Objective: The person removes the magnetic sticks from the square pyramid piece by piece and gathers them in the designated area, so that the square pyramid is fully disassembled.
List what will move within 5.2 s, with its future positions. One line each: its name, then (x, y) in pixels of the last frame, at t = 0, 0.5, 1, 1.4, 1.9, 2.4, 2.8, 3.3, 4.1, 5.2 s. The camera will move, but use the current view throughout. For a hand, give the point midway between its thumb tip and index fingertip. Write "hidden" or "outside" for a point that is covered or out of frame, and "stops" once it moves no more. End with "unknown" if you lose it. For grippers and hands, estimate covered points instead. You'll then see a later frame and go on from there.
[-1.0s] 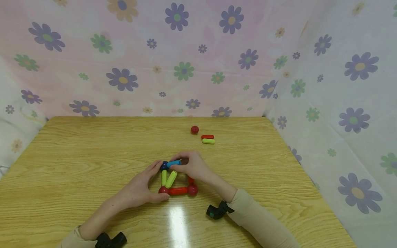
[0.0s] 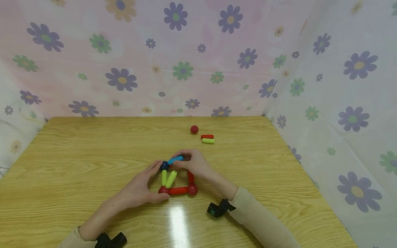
blue magnetic stick: (176, 160) (184, 150) (198, 140) (210, 136) (211, 142) (210, 145) (210, 145) (210, 145) (209, 144) hidden
right hand: (175, 162) (184, 151) (201, 140) (215, 135) (216, 142) (215, 145) (215, 145) (216, 145) (216, 143) (202, 142)

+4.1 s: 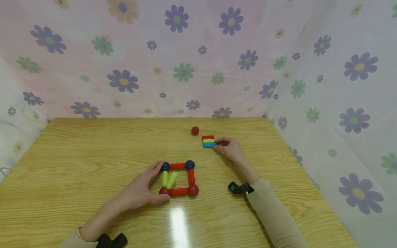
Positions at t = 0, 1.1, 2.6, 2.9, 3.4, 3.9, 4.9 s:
yellow magnetic stick: (172, 180) (172, 180) (173, 181) (174, 181) (175, 182) (175, 182) (186, 159)
right hand: (217, 144) (203, 143) (172, 186) (172, 187) (172, 188) (173, 187) (185, 161)

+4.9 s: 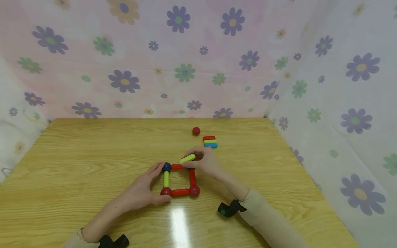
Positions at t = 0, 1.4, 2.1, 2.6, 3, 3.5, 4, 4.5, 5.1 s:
yellow magnetic stick: (187, 159) (214, 147) stops
right hand: (186, 162) (216, 147) (217, 149) (217, 150) (218, 150) (219, 149) (220, 148) (220, 148) (212, 146)

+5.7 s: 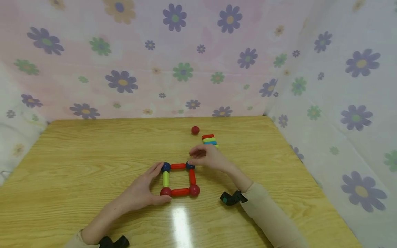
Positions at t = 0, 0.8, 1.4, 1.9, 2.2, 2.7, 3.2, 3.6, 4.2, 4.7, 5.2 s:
dark blue ball: (190, 166) (190, 165) (191, 163) (191, 163) (192, 163) (192, 162) (193, 161) (194, 159) (191, 150) (181, 135) (176, 133)
right hand: (193, 160) (193, 166) (193, 167) (193, 166) (192, 167) (191, 166) (192, 166) (191, 163) (190, 150) (182, 134) (176, 133)

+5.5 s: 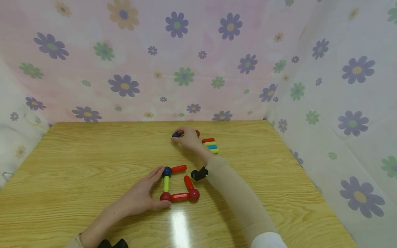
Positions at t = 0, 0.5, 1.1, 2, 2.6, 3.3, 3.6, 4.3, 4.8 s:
red magnetic stick: (189, 183) (189, 183) (189, 183) (189, 183) (189, 183) (189, 180) (192, 177) (201, 175) (200, 177)
right hand: (176, 136) (177, 136) (178, 135) (192, 154) (191, 177) (188, 181) (190, 178) (199, 181) (198, 182)

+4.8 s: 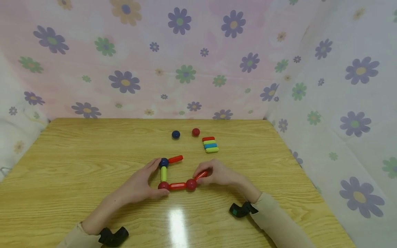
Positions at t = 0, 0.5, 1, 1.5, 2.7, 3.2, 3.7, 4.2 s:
red magnetic stick: (201, 176) (202, 176) (202, 175) (209, 166) (215, 156) stops
right hand: (198, 181) (197, 182) (199, 181) (206, 168) (219, 156) (221, 155) stops

